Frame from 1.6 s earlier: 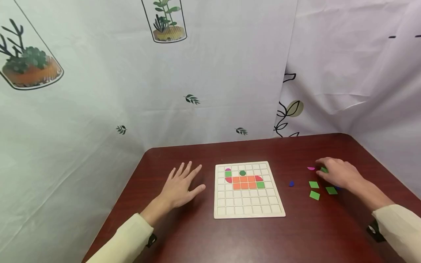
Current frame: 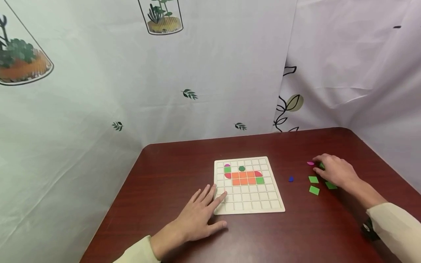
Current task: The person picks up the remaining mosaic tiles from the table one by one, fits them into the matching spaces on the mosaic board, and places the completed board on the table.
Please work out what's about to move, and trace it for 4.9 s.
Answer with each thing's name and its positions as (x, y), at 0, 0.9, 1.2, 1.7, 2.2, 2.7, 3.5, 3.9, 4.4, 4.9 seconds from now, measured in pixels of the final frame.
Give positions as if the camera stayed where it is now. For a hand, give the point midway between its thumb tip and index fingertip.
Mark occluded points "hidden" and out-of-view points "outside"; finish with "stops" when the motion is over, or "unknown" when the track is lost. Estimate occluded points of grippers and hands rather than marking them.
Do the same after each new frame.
pink semicircle tile: (310, 164) (310, 163) (310, 163) (310, 163) (309, 163) (309, 162) (309, 162) (309, 160) (308, 158) (306, 155)
right hand: (315, 167) (313, 165) (312, 164) (312, 165) (312, 166) (312, 166) (311, 166) (311, 163) (311, 160) (310, 157)

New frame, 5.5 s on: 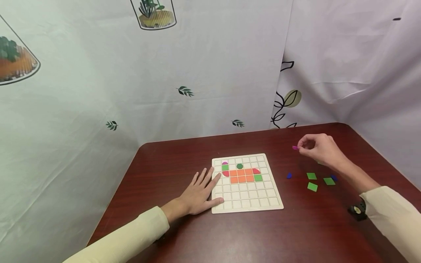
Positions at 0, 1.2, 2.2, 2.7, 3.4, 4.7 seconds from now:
pink semicircle tile: (296, 148) (267, 164) (261, 183) stops
right hand: (300, 150) (270, 167) (261, 185) (260, 184) (260, 185) (265, 175)

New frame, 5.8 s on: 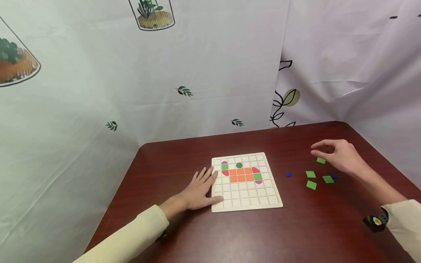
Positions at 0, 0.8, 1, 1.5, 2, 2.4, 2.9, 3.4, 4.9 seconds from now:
right hand: (311, 152) (324, 154) (325, 156) (325, 159) (324, 159) (324, 160) (324, 161) (324, 161) (321, 157)

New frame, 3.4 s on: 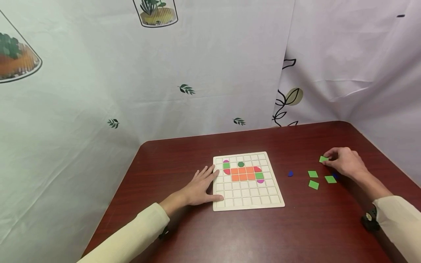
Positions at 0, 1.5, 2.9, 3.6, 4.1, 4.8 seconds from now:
green square tile: (324, 159) (321, 158) (302, 150) (285, 152) (272, 157) (259, 168)
right hand: (327, 161) (324, 157) (304, 149) (287, 151) (273, 157) (260, 167)

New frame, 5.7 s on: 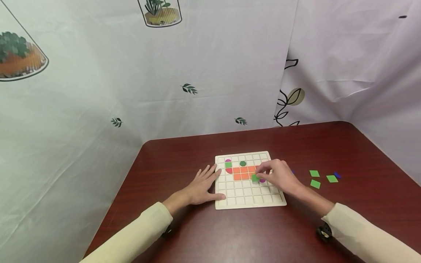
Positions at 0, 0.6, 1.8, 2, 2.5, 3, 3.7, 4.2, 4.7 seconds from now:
right hand: (255, 178) (253, 181) (253, 181) (253, 180) (255, 177) (258, 171) (267, 154) (284, 148) (314, 148)

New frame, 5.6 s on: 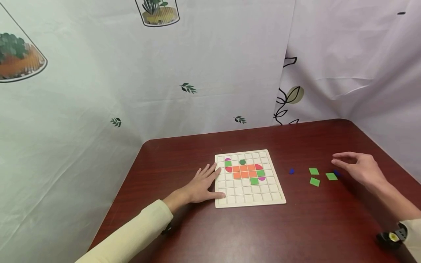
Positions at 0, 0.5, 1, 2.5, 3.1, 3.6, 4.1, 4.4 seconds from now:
green square tile: (332, 176) (332, 176) (332, 176) (331, 176) (331, 176) (330, 176) (329, 171) (327, 168)
right hand: (336, 159) (337, 165) (332, 175) (332, 179) (332, 178) (333, 177) (332, 171) (330, 167)

